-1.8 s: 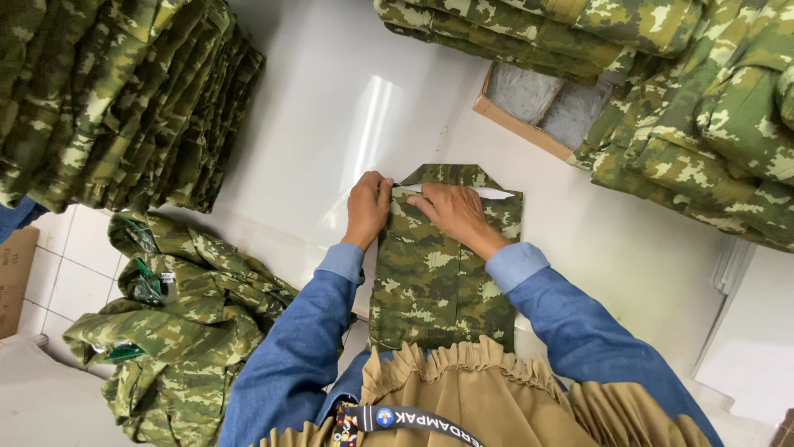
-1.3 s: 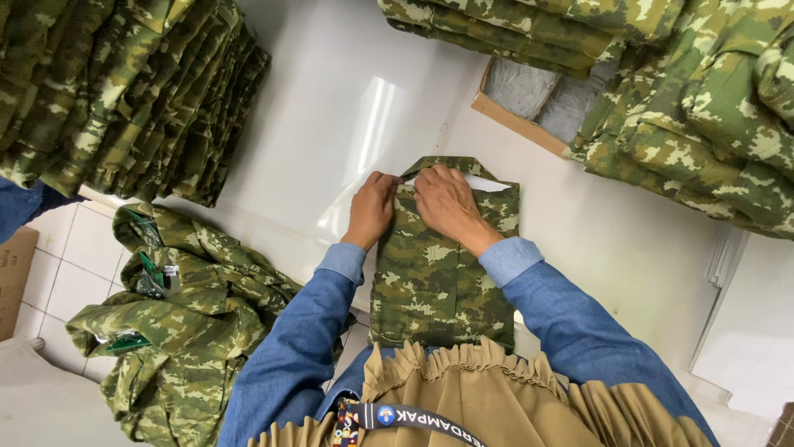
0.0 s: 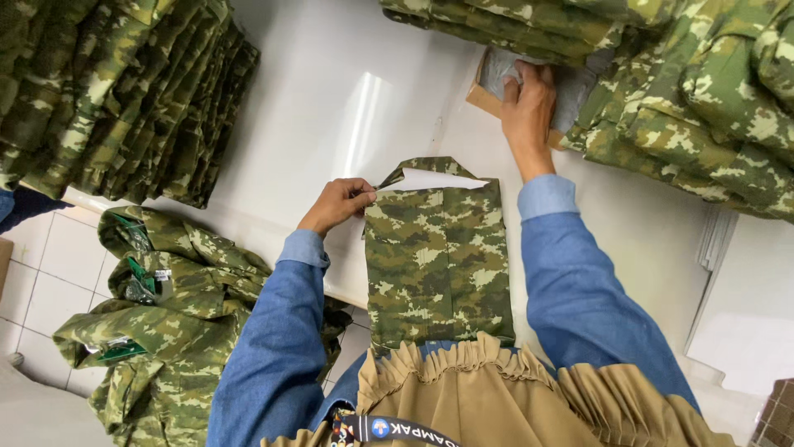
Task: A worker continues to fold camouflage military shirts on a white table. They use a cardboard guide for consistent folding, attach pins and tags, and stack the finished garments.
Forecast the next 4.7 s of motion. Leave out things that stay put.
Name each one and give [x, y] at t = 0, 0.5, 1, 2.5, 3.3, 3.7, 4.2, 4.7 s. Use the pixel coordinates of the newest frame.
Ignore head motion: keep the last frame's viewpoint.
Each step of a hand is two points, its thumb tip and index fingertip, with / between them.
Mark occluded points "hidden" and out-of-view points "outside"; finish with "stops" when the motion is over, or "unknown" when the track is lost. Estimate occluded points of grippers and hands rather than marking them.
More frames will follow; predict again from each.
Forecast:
folded camouflage shirt: [437, 258] [427, 250] [427, 247] [418, 251] [423, 251] [420, 247] [426, 249] [430, 248]
left hand: [376, 198]/[373, 206] [370, 189]/[364, 198] [371, 190]/[371, 191] [371, 187]/[371, 186] [368, 185]/[368, 188] [371, 181]/[363, 165] [393, 173]/[394, 174] [458, 191]/[455, 177]
right hand: [510, 77]/[512, 60] [512, 64]/[500, 61] [381, 200]/[383, 201] [366, 169]/[364, 173] [374, 189]/[365, 184] [402, 167]/[399, 140] [409, 173]/[407, 156] [470, 182]/[476, 176]

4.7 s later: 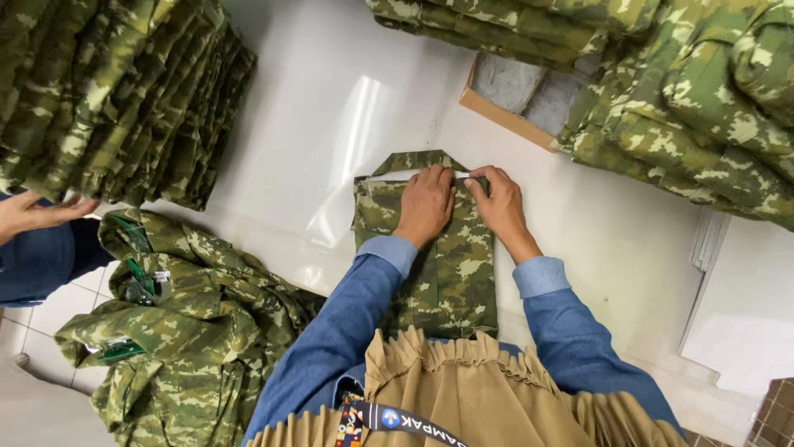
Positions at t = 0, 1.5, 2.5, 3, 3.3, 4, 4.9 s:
folded camouflage shirt: [427, 251] [412, 252] [411, 248] [411, 246] stops
left hand: [454, 195]/[450, 181] [446, 195]/[429, 183] [442, 184]/[434, 186] [446, 190]/[440, 186] [446, 189]/[441, 184] [446, 187]/[444, 181] [442, 178]/[434, 183]
right hand: [466, 186]/[472, 180] [446, 180]/[446, 177] [455, 163]/[451, 158] [443, 170]/[443, 163] [450, 176]/[452, 172] [446, 159]/[446, 166] [445, 171]/[443, 171]

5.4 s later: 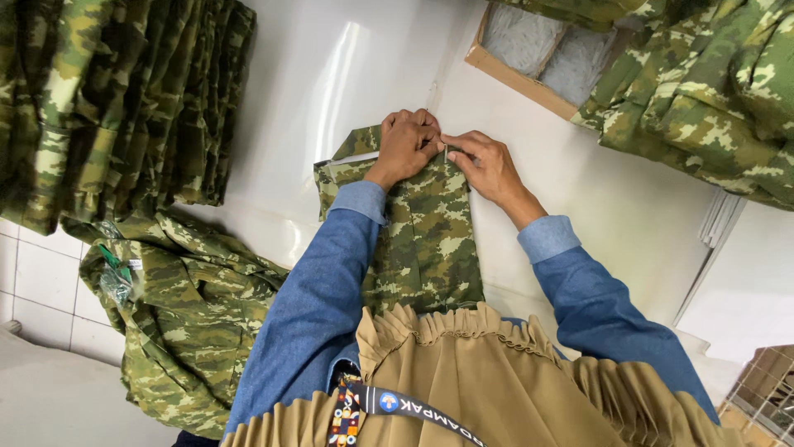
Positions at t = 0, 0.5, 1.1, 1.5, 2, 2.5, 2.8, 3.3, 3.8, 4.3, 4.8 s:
folded camouflage shirt: [407, 221] [406, 227] [412, 208] [413, 209] [417, 201] [412, 200] [412, 200] [420, 214] [379, 223] outside outside
green tag with small plastic bag: hidden hidden [436, 98] [397, 97] [432, 98] [408, 130] [418, 162] [419, 164] [368, 168] hidden hidden
left hand: [450, 151]/[441, 155] [381, 249]/[334, 229] [445, 303]/[444, 289] [347, 136]/[342, 139] [434, 76]/[408, 89] [394, 153]/[414, 130] [412, 182]/[421, 156] [413, 213]/[392, 180] [311, 255]/[296, 248] outside outside
right hand: [453, 160]/[444, 150] [479, 204]/[492, 176] [377, 311]/[368, 266] [455, 197]/[459, 195] [430, 208]/[446, 213] [436, 209]/[444, 214] [441, 201]/[444, 208] [440, 197]/[446, 185] [438, 240]/[469, 208] outside outside

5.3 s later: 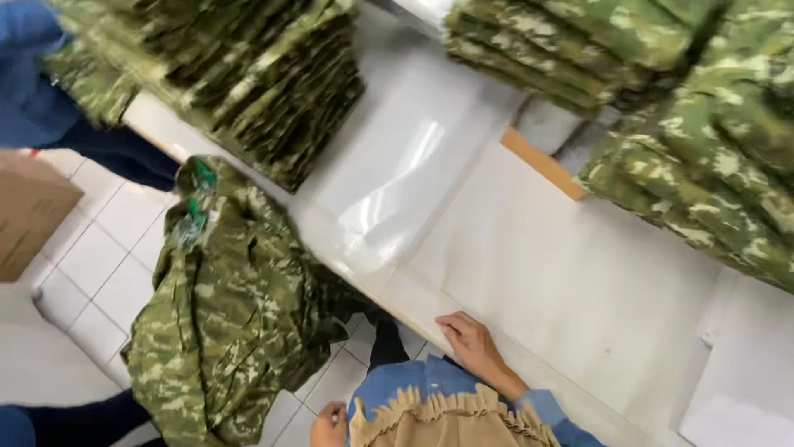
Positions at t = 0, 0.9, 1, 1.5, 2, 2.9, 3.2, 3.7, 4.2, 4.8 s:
long-sleeved camouflage shirt: [230, 317] [202, 333] [197, 332] [392, 331] [485, 417] [493, 297] [483, 312] [514, 312] [504, 320] [495, 313]
left hand: [343, 403]/[345, 400] [166, 389]/[176, 383] [125, 367]/[114, 356] [278, 273]/[280, 231] [292, 274]/[302, 259] [479, 267]/[480, 241] [397, 287]/[370, 275] [407, 264]/[408, 269] [413, 271]/[402, 248] [481, 233]/[489, 216]
right hand: [442, 334]/[435, 329] [194, 297]/[202, 293] [162, 354]/[162, 347] [617, 438]/[630, 413] outside [556, 297]/[573, 281] [557, 413]/[568, 434] [699, 431]/[688, 442] [619, 385]/[623, 381] [587, 296]/[584, 288]

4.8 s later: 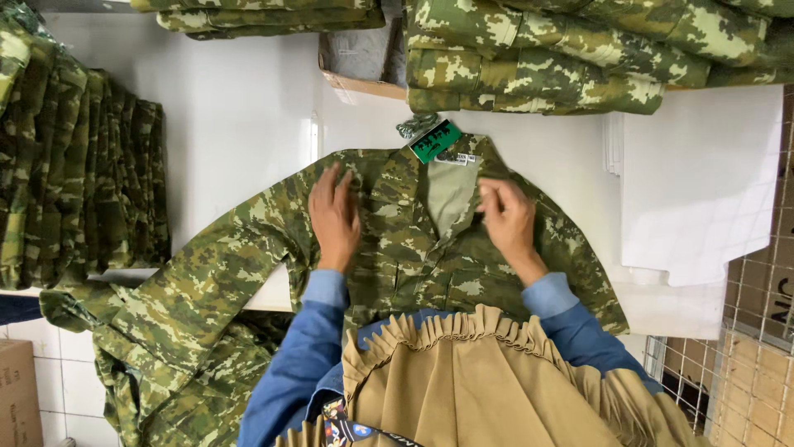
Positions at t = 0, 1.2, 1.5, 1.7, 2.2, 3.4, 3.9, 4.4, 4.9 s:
long-sleeved camouflage shirt: [428, 248] [386, 326] outside outside hidden [424, 244] [434, 216] [410, 221] [420, 204]
left hand: [358, 197]/[353, 178] [212, 316]/[203, 300] outside [420, 227]/[356, 273] unknown
right hand: [481, 201]/[475, 194] [590, 247]/[634, 274] unknown

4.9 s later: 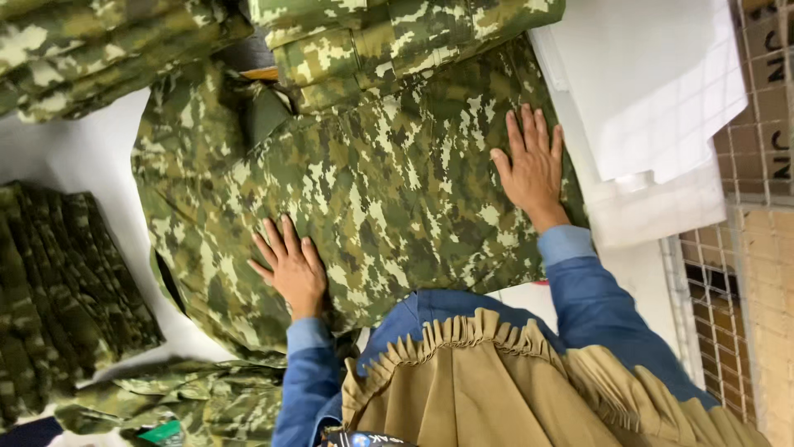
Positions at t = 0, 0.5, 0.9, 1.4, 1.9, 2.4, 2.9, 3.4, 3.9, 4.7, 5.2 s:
long-sleeved camouflage shirt: [372, 199] [357, 210] [349, 206] [339, 203] [339, 206] [350, 197] [346, 201] [338, 196] [357, 202] [368, 201] [368, 201]
left hand: [306, 245]/[284, 222] [219, 346]/[234, 359] [211, 353]/[223, 362] [192, 323]/[184, 327] [190, 331]/[185, 334] [195, 316]/[205, 332] [196, 215]/[176, 191] [239, 210]/[226, 178] [257, 223]/[235, 197] [314, 229]/[286, 205] [420, 255]/[402, 225]
right hand: [494, 156]/[511, 119] [487, 167]/[503, 132] [485, 166]/[501, 130] [522, 142]/[545, 125] [529, 153]/[543, 156] [553, 134]/[562, 144] [505, 62]/[523, 61] [463, 108]/[486, 105] [493, 162]/[510, 127] [519, 231]/[542, 191] [604, 139]/[652, 104]

